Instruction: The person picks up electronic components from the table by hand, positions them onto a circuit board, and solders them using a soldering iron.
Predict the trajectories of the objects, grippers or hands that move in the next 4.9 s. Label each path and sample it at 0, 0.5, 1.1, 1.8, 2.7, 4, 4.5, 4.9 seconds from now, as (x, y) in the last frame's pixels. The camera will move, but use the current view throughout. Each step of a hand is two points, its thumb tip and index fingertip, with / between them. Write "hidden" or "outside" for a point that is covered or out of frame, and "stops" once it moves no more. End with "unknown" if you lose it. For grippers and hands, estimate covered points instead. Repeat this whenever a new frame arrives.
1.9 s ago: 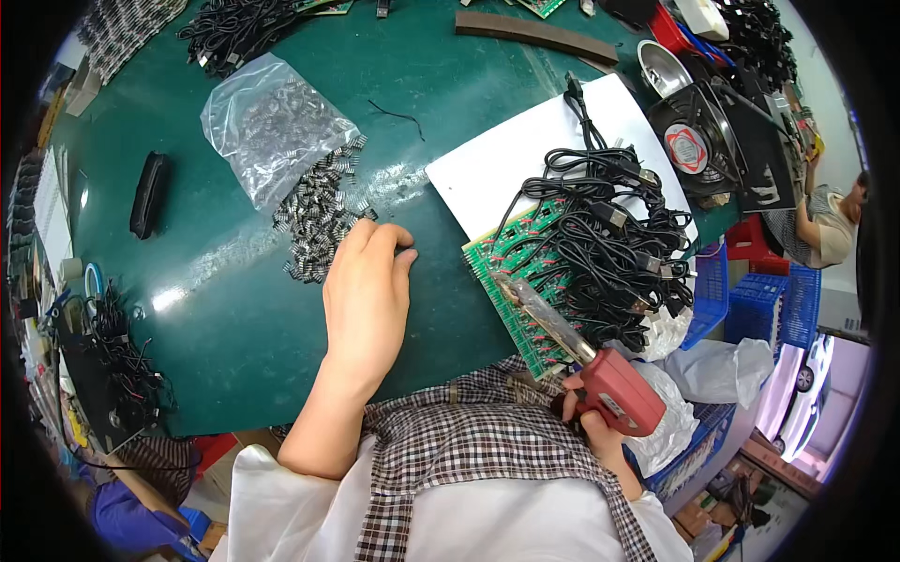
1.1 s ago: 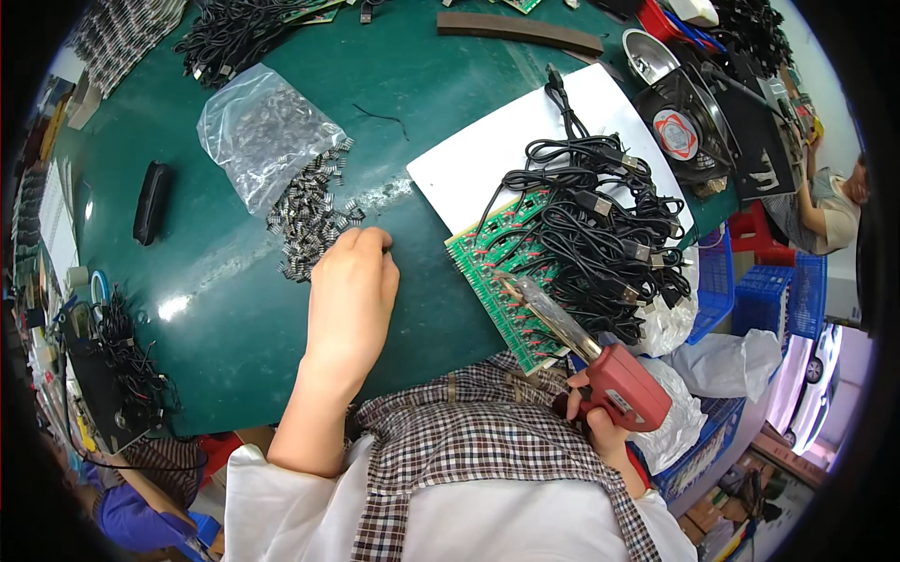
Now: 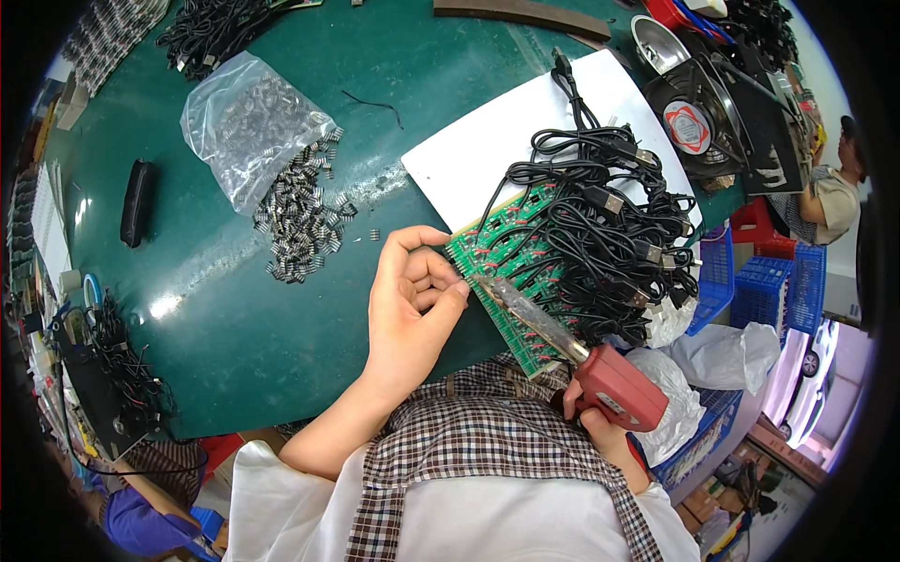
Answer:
red soldering gun: (606, 377) (604, 381) (607, 387) (614, 385) (614, 386) (603, 393) (606, 396) (617, 397)
small metal-pinned component: hidden hidden hidden (344, 247) (471, 299) (474, 295) stops
small metal-pinned component: (374, 235) (374, 235) (374, 235) (374, 235) (374, 235) (374, 235) (374, 235) (404, 257)
right hand: (575, 421)/(575, 361) (568, 419)/(572, 363) (564, 417)/(572, 380) (583, 424)/(577, 378) (590, 429)/(589, 370) (559, 418)/(571, 389) (561, 422)/(569, 399) (570, 428)/(574, 398)

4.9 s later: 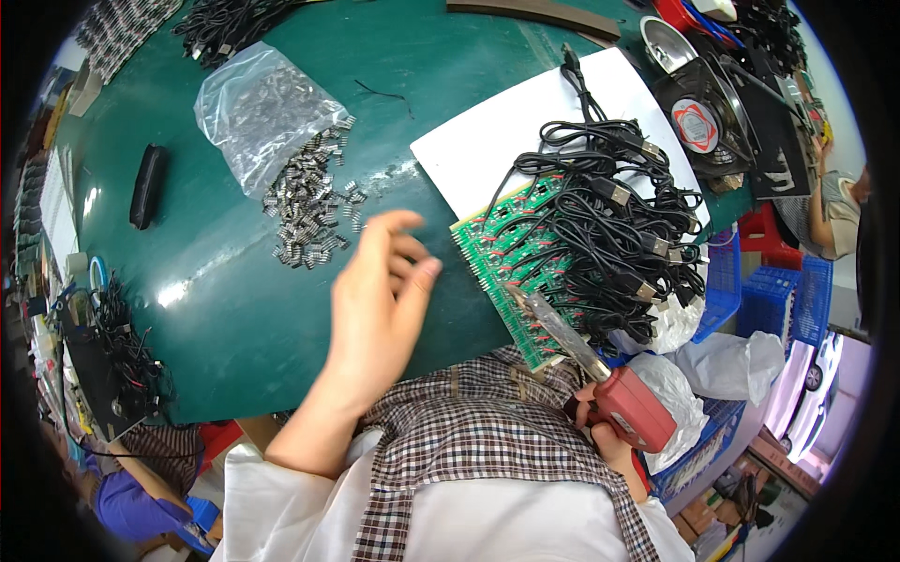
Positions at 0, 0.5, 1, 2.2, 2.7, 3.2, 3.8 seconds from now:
small metal-pinned component: (409, 244) (448, 275) (488, 307) (489, 299) (490, 299) (491, 300) hidden
left hand: (423, 267)/(414, 224) (373, 226)/(370, 211) (477, 307)/(471, 277) (481, 301)/(461, 280) (480, 301)/(463, 283) (480, 302)/(465, 283) (397, 278)/(404, 268)
right hand: (572, 428)/(578, 398) (589, 435)/(583, 388) (599, 436)/(598, 383) (563, 422)/(573, 397) (569, 429)/(573, 409) (568, 428)/(579, 398) (571, 426)/(612, 363)

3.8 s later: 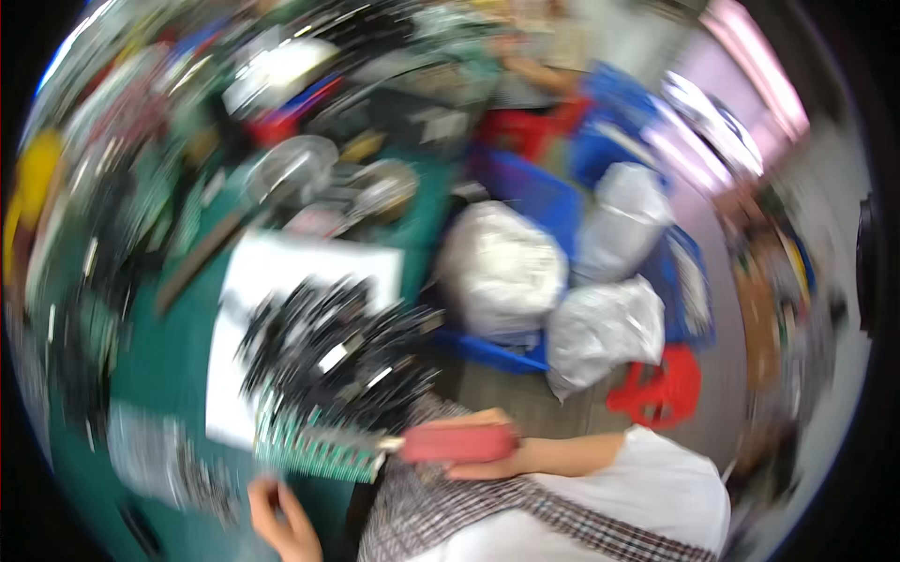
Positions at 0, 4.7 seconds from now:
red soldering gun: (443, 444) (520, 416)
right hand: (445, 480)/(419, 427) (515, 437)/(490, 416)

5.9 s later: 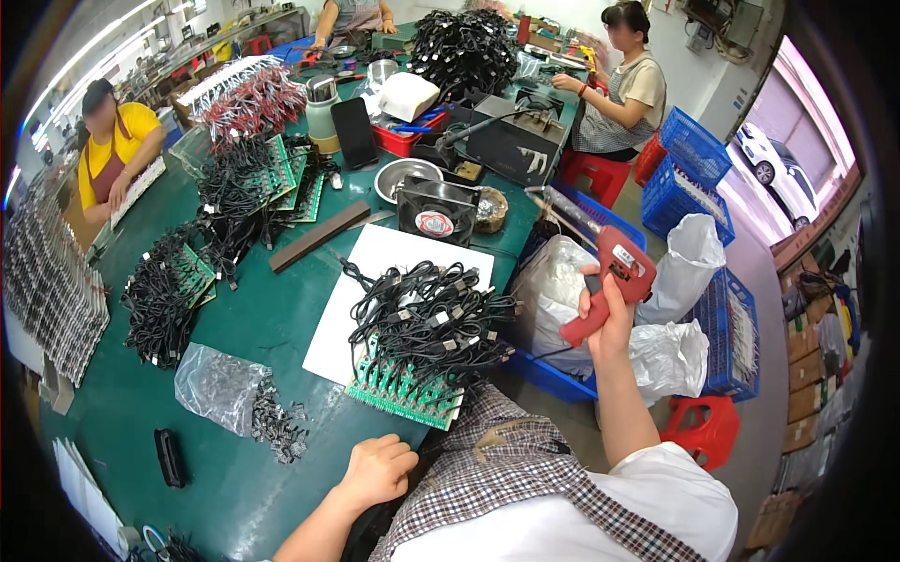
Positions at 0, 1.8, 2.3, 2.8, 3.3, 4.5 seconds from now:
red soldering gun: (616, 263) (575, 499) (565, 469) (545, 411) (496, 287) (476, 279)
left hand: (402, 470)/(402, 468) (307, 303)/(297, 272) (363, 284)/(354, 253) (413, 361)/(370, 303) (506, 442)/(481, 392) (507, 440)/(467, 397)
right hand: (610, 276)/(604, 256) (556, 524)/(551, 508) (569, 527)/(574, 521) (558, 530)/(555, 518) (587, 517)/(577, 516) (553, 489)/(541, 440)

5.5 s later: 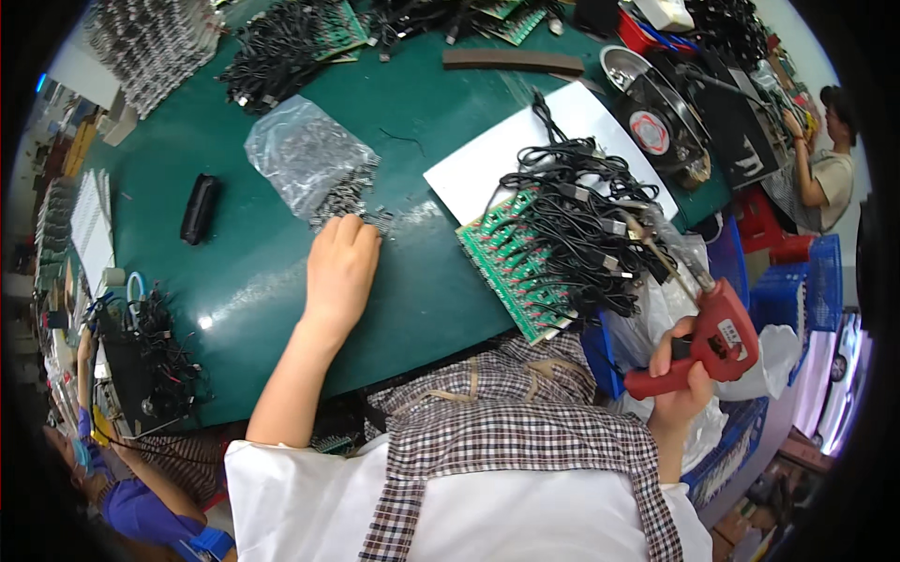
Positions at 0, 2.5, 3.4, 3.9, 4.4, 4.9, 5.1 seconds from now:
red soldering gun: (717, 329) (618, 395) (629, 386) (632, 391) (627, 391) stops
small metal-pinned component: hidden hidden (360, 257) (503, 344) (505, 314) stops
left hand: (374, 242)/(373, 237) (493, 308)/(479, 286) (352, 258)/(350, 249) (491, 340)/(497, 328) (497, 318)/(485, 298) stops
right hand: (698, 367)/(698, 301) (588, 426)/(585, 408) (604, 422)/(597, 389) (611, 425)/(597, 399) (602, 423)/(592, 407) stops

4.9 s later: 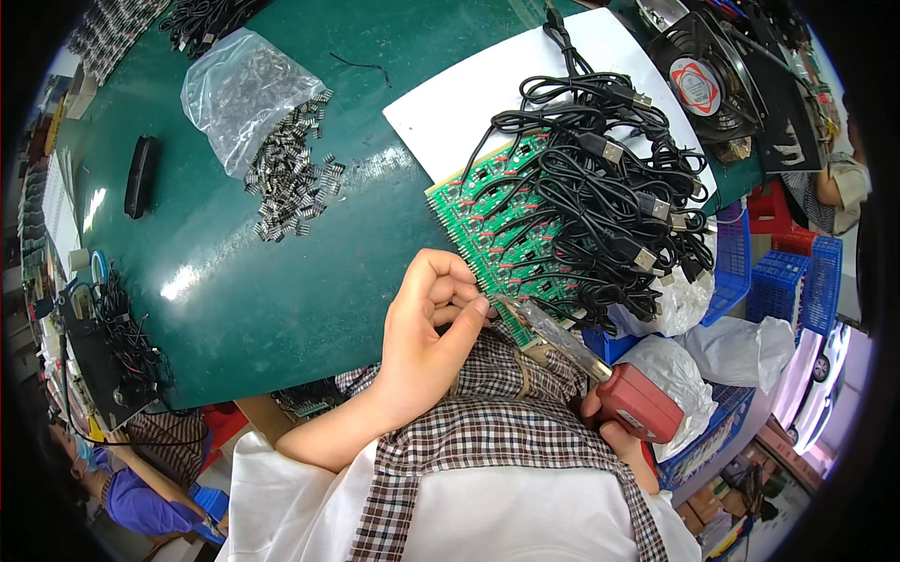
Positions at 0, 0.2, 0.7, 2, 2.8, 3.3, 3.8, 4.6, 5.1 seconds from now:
left hand: (480, 304)/(468, 277) (480, 304)/(467, 280) (480, 303)/(467, 283) (481, 303)/(471, 270) (319, 247)/(301, 216) (311, 244)/(304, 239) (477, 335)/(481, 316) (487, 315)/(466, 296) (488, 313)/(464, 296)

